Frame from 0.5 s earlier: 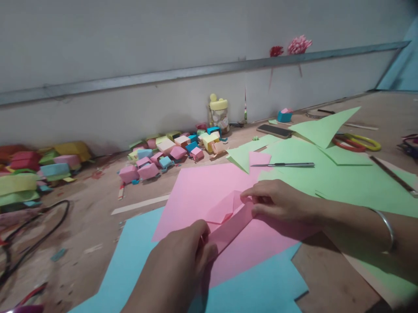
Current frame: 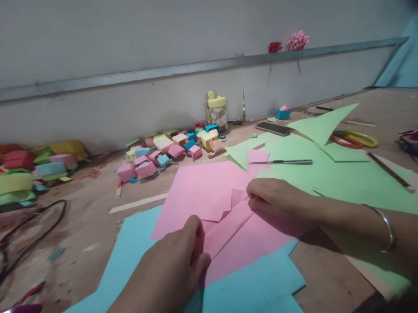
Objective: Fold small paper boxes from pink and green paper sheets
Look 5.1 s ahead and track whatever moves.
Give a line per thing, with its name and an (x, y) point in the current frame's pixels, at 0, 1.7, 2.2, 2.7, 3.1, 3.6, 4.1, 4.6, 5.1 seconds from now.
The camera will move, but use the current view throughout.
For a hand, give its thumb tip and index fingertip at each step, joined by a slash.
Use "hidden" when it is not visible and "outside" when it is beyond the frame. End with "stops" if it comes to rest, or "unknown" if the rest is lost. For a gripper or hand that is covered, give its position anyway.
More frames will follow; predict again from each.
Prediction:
pink folded paper box: (227, 223) (220, 229) (221, 237) (224, 242) (227, 245) (234, 240) (236, 241) (231, 242) (227, 246)
right hand: (255, 201)/(260, 205) (262, 210)/(263, 219) (272, 208)/(270, 220) unknown

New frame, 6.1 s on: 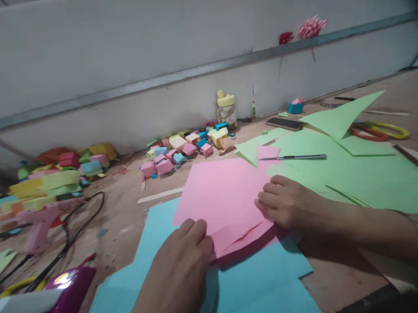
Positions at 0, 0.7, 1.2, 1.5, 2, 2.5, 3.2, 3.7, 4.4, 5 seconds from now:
pink folded paper box: (239, 233) (254, 224) (255, 224) (253, 225) (241, 233) (233, 237) (241, 204) (255, 214) (261, 220) (259, 229)
left hand: (196, 250)/(210, 262) (228, 235)/(242, 238) (225, 238)/(245, 237) (236, 230)/(248, 231) (217, 249)/(222, 231) (181, 246)/(185, 246) (230, 209)/(229, 219) (255, 212)/(255, 214) (256, 242)/(262, 224) (268, 238)/(268, 206)
right hand: (264, 205)/(266, 210) (275, 196)/(282, 203) (276, 199)/(285, 207) (260, 213)/(264, 214) (263, 213)/(260, 213) (265, 212)/(263, 215) (262, 187)/(276, 192) (254, 209)/(260, 222) (269, 218)/(259, 213) (272, 216)/(268, 215)

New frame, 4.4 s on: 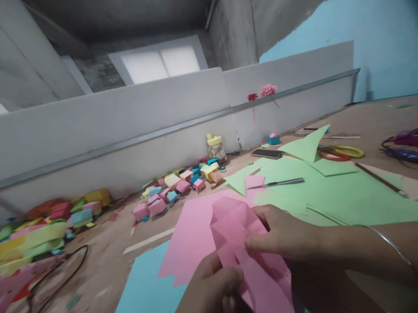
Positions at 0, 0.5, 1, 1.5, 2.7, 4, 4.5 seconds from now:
pink folded paper box: (247, 252) (245, 263) (242, 267) (249, 274) (262, 265) (263, 281) (268, 287)
left hand: (244, 280)/(250, 258) (251, 270)/(252, 235) (238, 247)/(240, 245) (250, 265)/(249, 250) (244, 251)/(244, 252) (250, 259)/(245, 264) (245, 257)/(243, 267)
right hand: (255, 248)/(245, 245) (258, 246)/(253, 245) (256, 255)/(246, 255) (255, 256)/(247, 264) (259, 245)/(251, 244) (259, 260)/(256, 258) (276, 264)/(257, 270)

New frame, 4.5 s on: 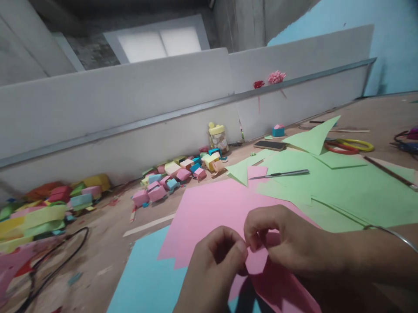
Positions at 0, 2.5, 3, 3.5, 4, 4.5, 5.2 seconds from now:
pink folded paper box: (271, 274) (246, 257) (236, 228) (236, 228) (246, 227) (251, 233) (249, 228)
left hand: (247, 244)/(244, 254) (247, 228)/(267, 240) (261, 240)/(250, 223) (254, 233)/(247, 225) (264, 243)/(257, 220) (269, 253)/(251, 214) (246, 238)/(240, 228)
right hand: (279, 251)/(260, 256) (270, 231)/(265, 227) (257, 239)/(247, 225) (257, 232)/(251, 228) (256, 226)/(251, 228) (259, 230)/(245, 231) (257, 234)/(246, 227)

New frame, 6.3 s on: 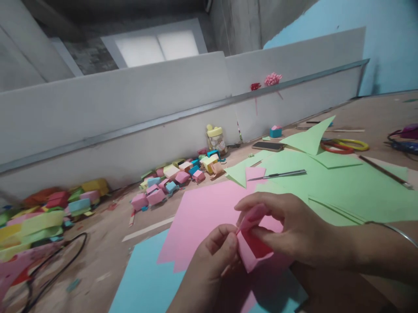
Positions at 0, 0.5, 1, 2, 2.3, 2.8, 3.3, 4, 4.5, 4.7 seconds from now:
pink folded paper box: (255, 241) (262, 247) (263, 251) (260, 249) (261, 252) (262, 250) (262, 246) (264, 251) stops
left hand: (239, 232)/(243, 235) (241, 237)/(245, 240) (240, 235)/(241, 246) (267, 261)/(254, 226) (284, 275)/(273, 231) (280, 281)/(262, 226) (264, 264)/(258, 232) (271, 277)/(262, 244) (251, 272)/(255, 235) (252, 268)/(250, 233)
right hand: (256, 232)/(238, 211) (262, 228)/(266, 229) (262, 241)/(265, 246) (266, 237)/(271, 241) (259, 232)/(272, 245) (275, 244)/(270, 241) (269, 238)/(259, 237) (270, 241)/(270, 248) (267, 242)/(267, 253) (265, 239)/(267, 252)

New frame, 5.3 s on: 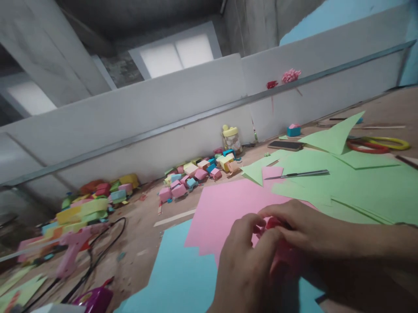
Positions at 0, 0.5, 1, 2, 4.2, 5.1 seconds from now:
pink folded paper box: (274, 241) (184, 193) (185, 205) stops
small green paper sheet: (256, 170) (256, 170) (256, 170) (254, 169) (242, 217) (236, 206)
left hand: (274, 259)/(285, 240) (188, 199)/(181, 186) (184, 203)/(178, 200) (244, 230)/(245, 229) (231, 227)/(245, 215) (218, 204)/(221, 202)
right hand: (271, 233)/(262, 241) (268, 217)/(256, 206) (271, 219)/(260, 216) (252, 173)/(253, 167) (259, 207)/(251, 214) (259, 206)/(257, 210)

